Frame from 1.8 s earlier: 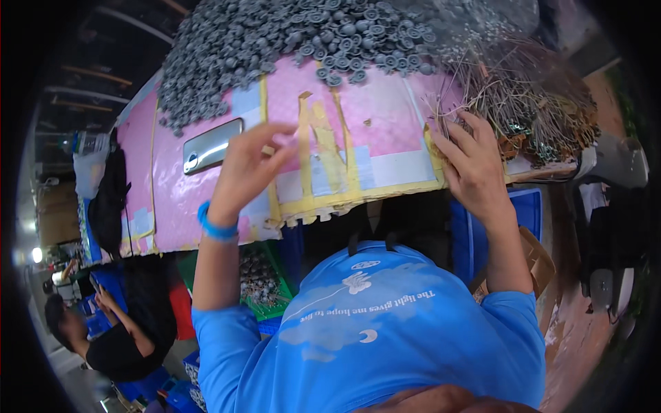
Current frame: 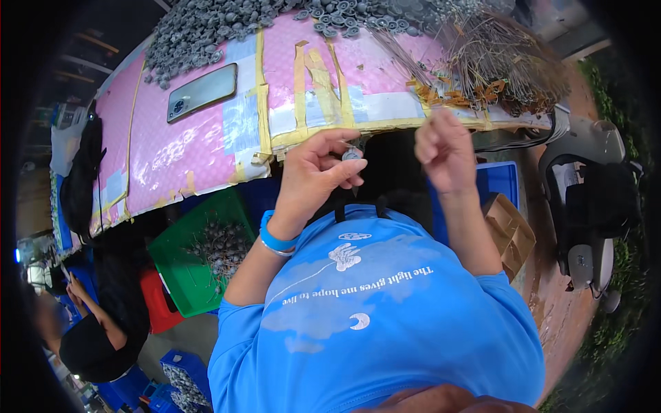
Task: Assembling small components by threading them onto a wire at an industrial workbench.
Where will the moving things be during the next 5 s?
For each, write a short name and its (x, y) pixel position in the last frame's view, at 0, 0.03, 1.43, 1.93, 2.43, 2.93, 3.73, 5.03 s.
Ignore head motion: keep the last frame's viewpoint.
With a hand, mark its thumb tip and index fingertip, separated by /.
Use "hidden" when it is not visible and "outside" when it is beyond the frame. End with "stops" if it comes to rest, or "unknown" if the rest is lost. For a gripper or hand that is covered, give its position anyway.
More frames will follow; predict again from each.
gray round plastic half-shell: (352, 156) (353, 156) (358, 161) (352, 138) (324, 142) (317, 148) (324, 152) hidden
thin wire with orange tab: hidden hidden (388, 188) (419, 173) (371, 149) (371, 158) hidden hidden
gray round plastic half-shell: hidden hidden hidden hidden (352, 33) (353, 52) (333, 143) hidden
left hand: (361, 164)/(357, 138) (361, 163)/(357, 137) (346, 152)/(355, 142) (354, 157)/(347, 119) (332, 155)/(322, 125) (329, 161)/(313, 132) (332, 166)/(316, 135) (351, 154)/(338, 109)
right hand: (445, 113)/(440, 118) (429, 117)/(425, 123) (364, 124)/(353, 126) (342, 109)/(333, 112) (352, 38)/(349, 24) (356, 54)/(357, 45) (343, 156)/(334, 137) (350, 120)/(330, 111)

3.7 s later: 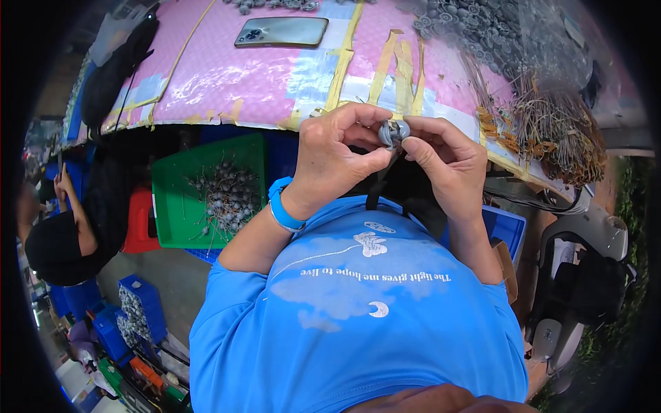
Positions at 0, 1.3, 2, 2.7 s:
gray round plastic half-shell: (386, 134) hidden (364, 159) hidden
gray round plastic half-shell: (401, 130) hidden (375, 159) hidden
left hand: (388, 151)/(386, 116) (410, 147)/(418, 103) (364, 171)/(363, 145) (220, 162)/(211, 145)
right hand: (405, 145)/(403, 125) (423, 117)/(406, 102) (383, 157)/(374, 139) (485, 115)/(490, 115)

